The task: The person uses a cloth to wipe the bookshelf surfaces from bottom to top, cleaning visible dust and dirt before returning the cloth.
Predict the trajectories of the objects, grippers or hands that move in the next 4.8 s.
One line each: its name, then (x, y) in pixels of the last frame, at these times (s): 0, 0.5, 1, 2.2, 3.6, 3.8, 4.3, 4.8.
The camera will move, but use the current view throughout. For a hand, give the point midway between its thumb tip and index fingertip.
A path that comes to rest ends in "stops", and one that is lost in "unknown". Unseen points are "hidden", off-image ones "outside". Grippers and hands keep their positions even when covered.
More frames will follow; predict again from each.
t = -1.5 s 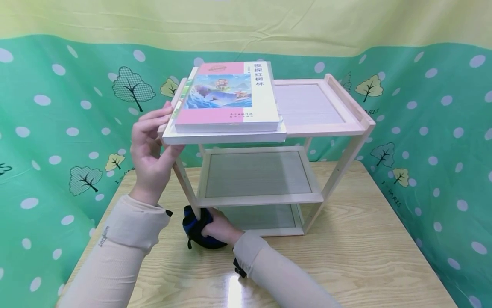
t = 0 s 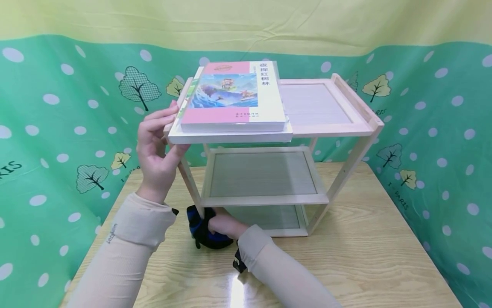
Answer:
right hand: (204, 216) (211, 222) (203, 224) (195, 213) (199, 218) (200, 219) (202, 225) (202, 226)

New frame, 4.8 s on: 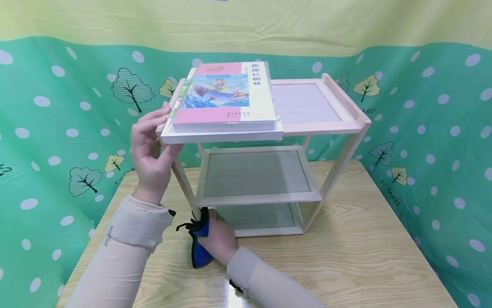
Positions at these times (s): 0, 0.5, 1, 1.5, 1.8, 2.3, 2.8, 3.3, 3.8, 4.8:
blue cloth with black trim: (201, 240) (205, 242) (209, 242) (217, 242) (221, 242) (230, 241) (235, 244) (240, 249) (247, 251) (290, 251)
right hand: (197, 227) (202, 228) (206, 228) (215, 228) (218, 235) (234, 236) (248, 229) (254, 234) (259, 232) (296, 230)

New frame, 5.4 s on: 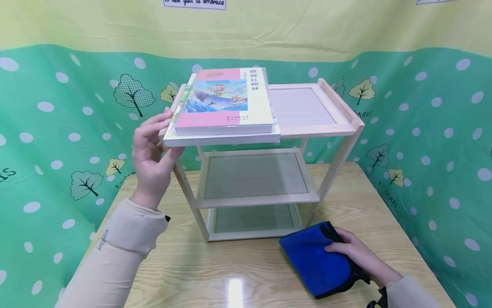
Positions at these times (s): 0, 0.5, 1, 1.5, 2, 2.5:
blue cloth with black trim: (319, 259) (341, 255) (338, 248) stops
right hand: (321, 239) (349, 238) unknown

